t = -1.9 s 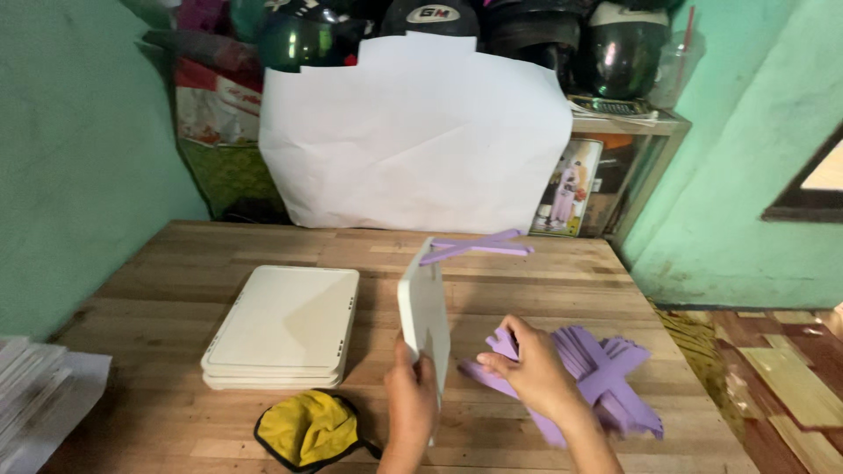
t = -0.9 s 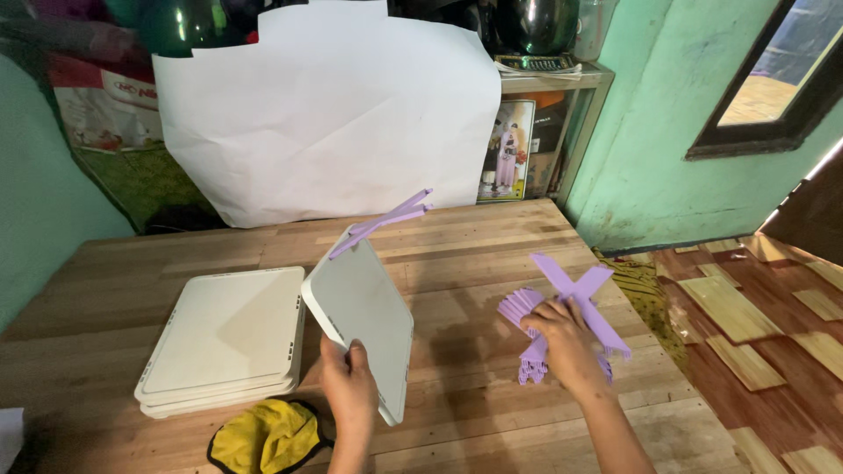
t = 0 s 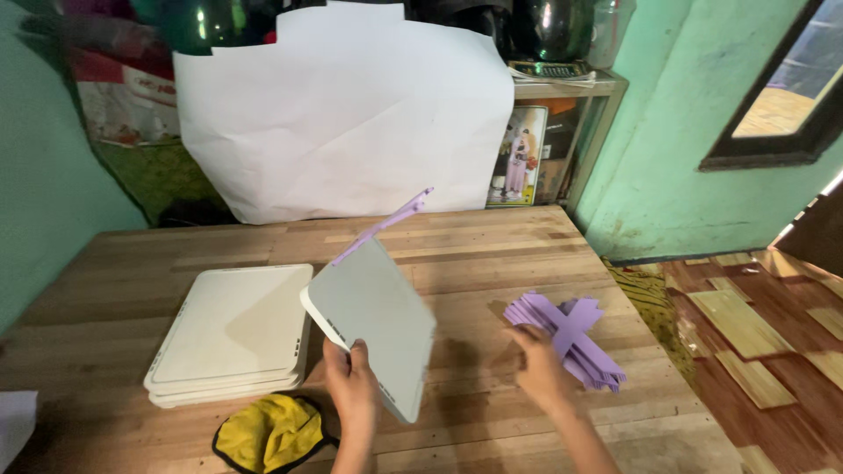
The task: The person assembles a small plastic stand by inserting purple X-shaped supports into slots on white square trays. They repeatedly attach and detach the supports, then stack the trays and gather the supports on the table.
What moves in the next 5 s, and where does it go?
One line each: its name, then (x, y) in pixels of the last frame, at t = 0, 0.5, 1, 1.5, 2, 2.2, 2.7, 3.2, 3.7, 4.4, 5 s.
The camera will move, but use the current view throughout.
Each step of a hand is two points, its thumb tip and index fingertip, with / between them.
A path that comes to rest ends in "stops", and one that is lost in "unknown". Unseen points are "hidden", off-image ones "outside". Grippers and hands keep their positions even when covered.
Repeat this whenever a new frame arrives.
white square tray: (371, 323) (373, 317) (383, 320) (366, 306) (361, 286) (371, 286) (383, 289) (367, 288) (369, 284) (369, 295) (374, 302)
purple X-shaped support: (385, 224) (340, 206) (350, 205) (334, 194) (343, 165) (378, 169) (412, 177) (382, 171) (397, 168) (376, 182) (398, 199)
left hand: (359, 343)/(349, 326) (323, 346)/(319, 327) (321, 348)/(323, 333) (321, 349)/(317, 327) (327, 341)/(318, 318) (344, 341)/(332, 322) (365, 349)/(358, 334) (348, 347)/(338, 330) (354, 348)/(344, 329) (348, 350)/(340, 332) (366, 356)/(357, 338)
right hand: (522, 358)/(506, 327) (441, 370)/(436, 364) (437, 386)/(440, 375) (436, 364)/(441, 357) (435, 349)/(441, 343) (443, 344)/(443, 350) (446, 347)/(452, 353) (449, 348)/(445, 340) (439, 350)/(442, 340) (440, 357)/(441, 346) (427, 337)/(430, 326)

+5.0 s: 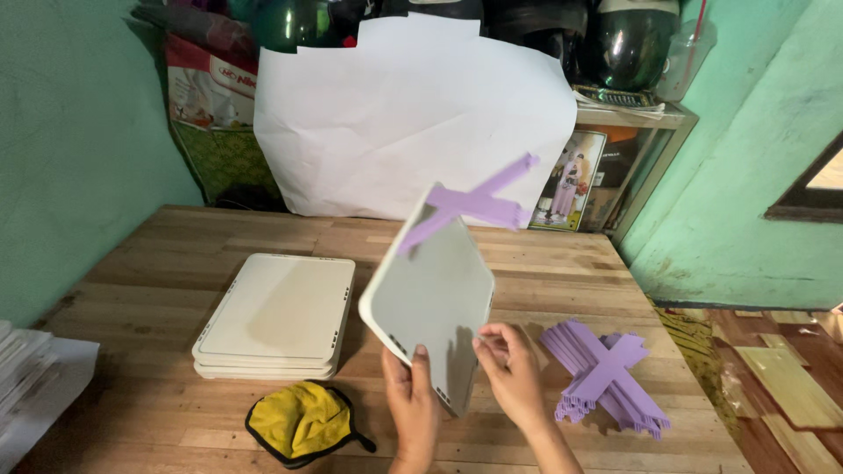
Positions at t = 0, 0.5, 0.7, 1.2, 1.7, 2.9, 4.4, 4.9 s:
white square tray: (431, 300) (480, 313) (490, 317) (418, 323) (445, 302) (469, 333) (472, 307) (479, 308)
purple X-shaped support: (470, 204) (553, 266) (545, 253) (475, 299) (496, 378) (535, 393) (541, 343) (555, 343)
left hand: (418, 351)/(410, 332) (478, 391)/(464, 364) (508, 413)/(498, 370) (417, 305)/(410, 289) (447, 359)/(438, 313) (501, 411)/(479, 337) (446, 380)/(449, 336) (442, 382)/(453, 348)
right hand: (477, 343)/(481, 333) (512, 289)/(500, 282) (508, 300)/(503, 298) (440, 361)/(434, 345) (482, 304)/(469, 310) (543, 289)/(514, 340) (442, 370)/(474, 324) (446, 362)/(477, 331)

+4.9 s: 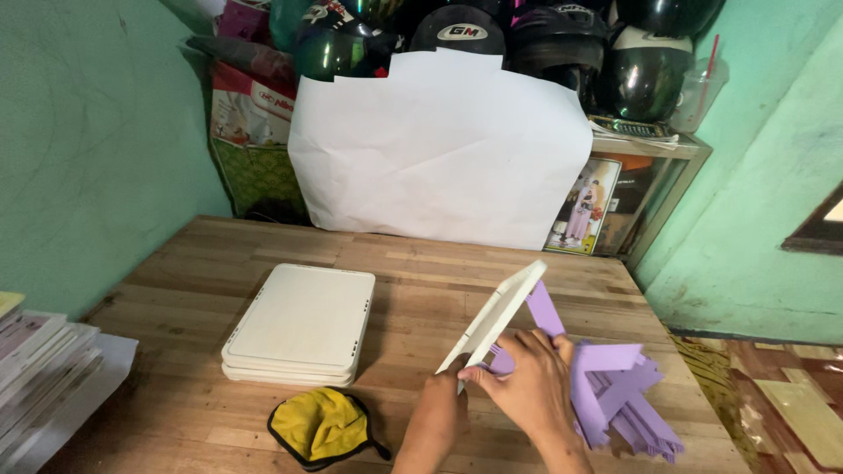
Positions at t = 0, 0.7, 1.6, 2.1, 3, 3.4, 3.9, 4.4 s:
white square tray: (493, 323) (497, 327) (456, 321) (455, 318) (435, 320) (439, 309) (440, 338) (371, 284)
purple X-shaped support: (566, 358) (573, 379) (642, 358) (641, 388) (635, 392) (635, 392) (635, 392) hidden
left hand: (456, 394)/(466, 362) (464, 393)/(471, 363) (441, 369)/(435, 350) (439, 366)/(434, 346) (397, 359)/(397, 344) (386, 326)/(376, 304) (425, 284)/(433, 256) (281, 269)/(275, 270)
right hand: (461, 371)/(491, 344) (551, 328)/(557, 287) (606, 389)/(581, 377) (617, 417)/(590, 377) (504, 364)/(503, 360) (495, 365)/(501, 348) (439, 298)/(451, 248) (436, 279)/(435, 289)

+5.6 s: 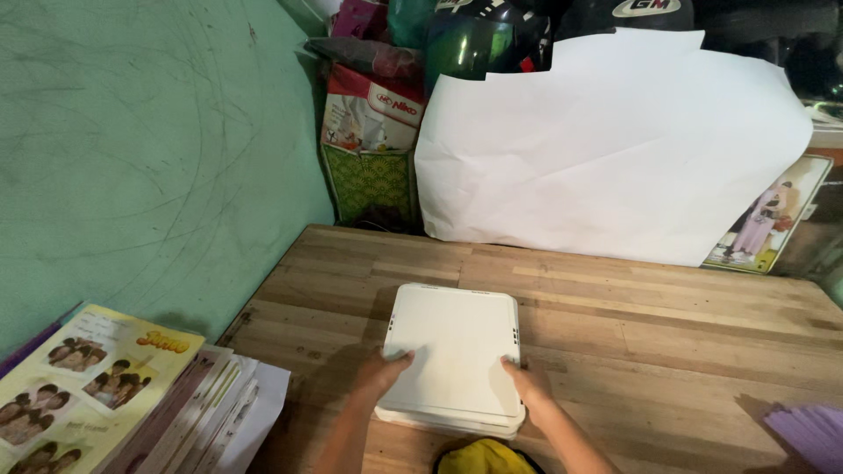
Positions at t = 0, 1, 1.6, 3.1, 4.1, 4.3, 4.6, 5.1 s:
white square tray: (452, 352) (512, 354) (518, 369) stops
stack of white square trays: (450, 369) (518, 335) (522, 351) stops
left hand: (413, 356)/(393, 352) (457, 364)/(434, 322) (471, 321)/(427, 262) (456, 289)/(463, 282) (453, 284)/(453, 285) (450, 278)/(431, 264) (431, 270)/(438, 274) (423, 292)/(433, 273)
right hand: (504, 362)/(510, 368) (567, 369)/(568, 349) (627, 311)/(607, 286) (598, 294)/(581, 287) (589, 298)/(577, 289) (598, 295)/(602, 275) (608, 286)/(604, 282) (624, 294)/(598, 285)

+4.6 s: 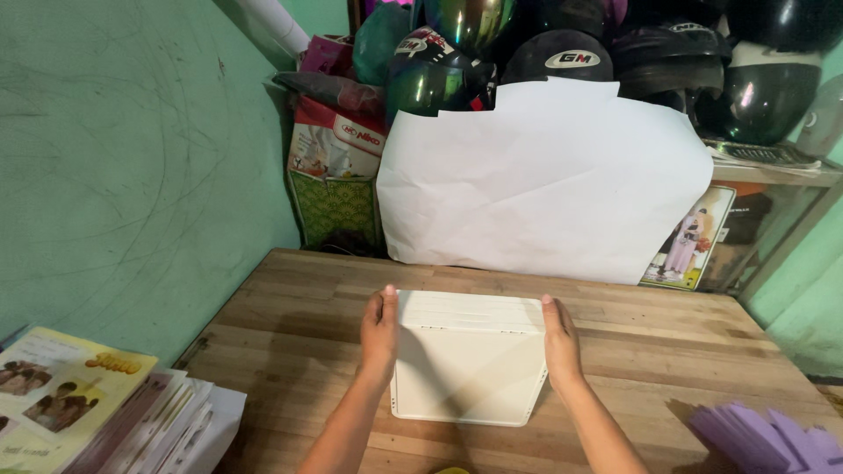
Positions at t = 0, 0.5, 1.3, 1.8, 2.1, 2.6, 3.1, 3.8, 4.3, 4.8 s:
white square tray: (468, 374) (466, 375) (470, 374) (467, 373) (469, 372) (468, 373) (468, 371) (468, 368) (437, 352) (418, 367)
stack of white square trays: (469, 355) (468, 357) (471, 356) (469, 355) (471, 354) (470, 355) (470, 354) (469, 352) (436, 362) (417, 377)
left hand: (389, 288)/(397, 292) (380, 307)/(393, 291) (433, 350)/(411, 290) (426, 346)/(391, 303) (424, 354)/(395, 314) (427, 364)/(390, 312) (415, 386)/(400, 333) (414, 400)/(397, 348) (380, 371)/(378, 375) (366, 391)/(349, 401)
right hand: (549, 300)/(548, 296) (561, 306)/(542, 299) (532, 335)/(546, 304) (538, 337)/(530, 325) (536, 338)/(525, 330) (524, 358)/(537, 326) (518, 392)/(523, 355) (511, 399)/(516, 377) (487, 387)/(507, 393) (467, 394)/(476, 401)

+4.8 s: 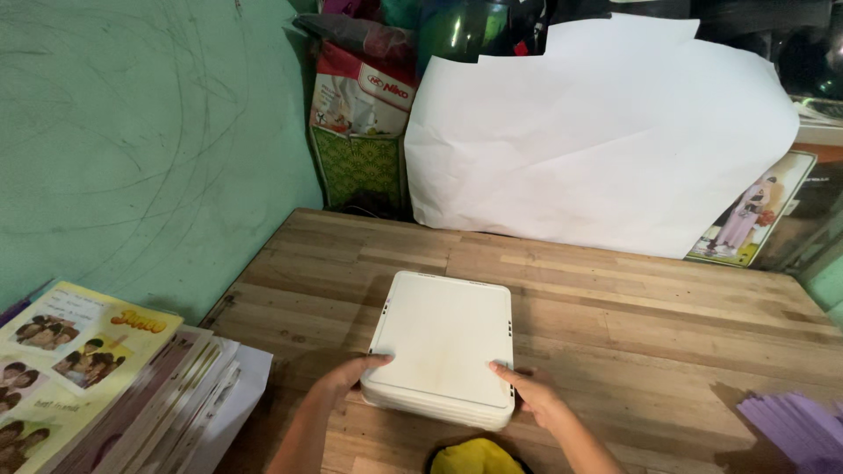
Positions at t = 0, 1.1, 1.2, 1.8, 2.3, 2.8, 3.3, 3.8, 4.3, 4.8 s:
pile of purple X-shaped supports: (797, 432) (797, 432) (797, 432) (797, 432) (797, 432) (797, 432) (797, 432) (797, 432) (808, 468) outside
left hand: (388, 359)/(369, 368) (383, 335)/(369, 356) (382, 334)/(368, 356) (390, 407)/(363, 354) (386, 410)/(372, 361) (356, 390)/(361, 325) (529, 414)/(512, 354) (765, 473)/(737, 465) (804, 473)/outside outside
right hand: (493, 368)/(501, 374) (491, 359)/(486, 368) (489, 356)/(480, 368) (471, 431)/(495, 388) (472, 424)/(500, 401) (506, 428)/(522, 384) (699, 392)/(693, 367) outside outside outside

